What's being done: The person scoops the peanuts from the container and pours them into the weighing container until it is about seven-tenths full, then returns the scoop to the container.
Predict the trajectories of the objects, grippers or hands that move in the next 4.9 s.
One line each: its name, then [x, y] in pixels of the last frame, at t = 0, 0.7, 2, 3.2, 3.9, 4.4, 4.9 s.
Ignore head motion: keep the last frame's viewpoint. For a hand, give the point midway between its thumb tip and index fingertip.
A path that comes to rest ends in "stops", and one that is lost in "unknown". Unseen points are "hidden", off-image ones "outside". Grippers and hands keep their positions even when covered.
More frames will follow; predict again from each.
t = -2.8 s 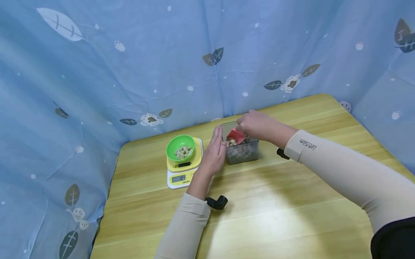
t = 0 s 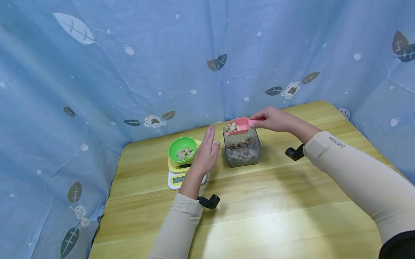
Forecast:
pink plastic scoop: [240, 126] [208, 129] [190, 141] [193, 139] [214, 127] [239, 124] [245, 133]
scoopful of peanuts: [231, 127] [200, 130] [188, 145] [187, 150] hidden hidden hidden
left hand: [214, 132] [173, 142] [171, 152] [170, 151] [176, 142] [203, 134] [224, 137]
right hand: [248, 124] [214, 127] [195, 143] [198, 136] [220, 127] [246, 123] [252, 130]

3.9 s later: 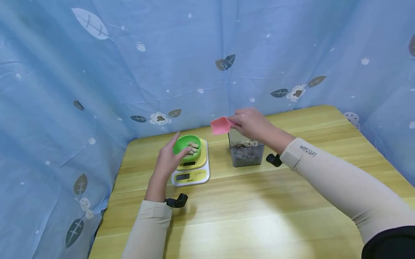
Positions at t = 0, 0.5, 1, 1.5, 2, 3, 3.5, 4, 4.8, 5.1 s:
pink plastic scoop: [221, 126] [245, 123] [251, 133] [250, 138] [250, 140] [247, 141] [246, 139] [247, 137] [251, 131] [252, 131]
scoopful of peanuts: hidden hidden hidden hidden hidden hidden [241, 143] [241, 139] [244, 133] [245, 133]
left hand: [183, 139] [209, 133] [229, 136] stops
right hand: [227, 126] [253, 122] [258, 130] [256, 135] [256, 139] [254, 143] [252, 140] [255, 135] [260, 130] [261, 130]

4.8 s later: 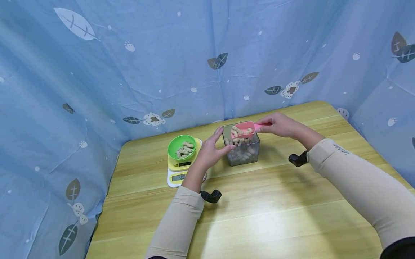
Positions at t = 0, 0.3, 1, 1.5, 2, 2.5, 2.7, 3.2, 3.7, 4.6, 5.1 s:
pink plastic scoop: [245, 129] [247, 129] [234, 122] [201, 125] [188, 134] [187, 139] [187, 140] [185, 137] [192, 134] [231, 120] [236, 132]
scoopful of peanuts: [238, 132] [239, 132] [227, 124] [194, 127] [182, 137] [183, 142] [183, 145] [182, 147] [182, 147] hidden hidden
left hand: [227, 136] [226, 136] [209, 132] [175, 140] [172, 148] unknown
right hand: [254, 128] [255, 128] [241, 121] [209, 124] [193, 134] [190, 138] [190, 139] [188, 135] [196, 132] [240, 120] [244, 130]

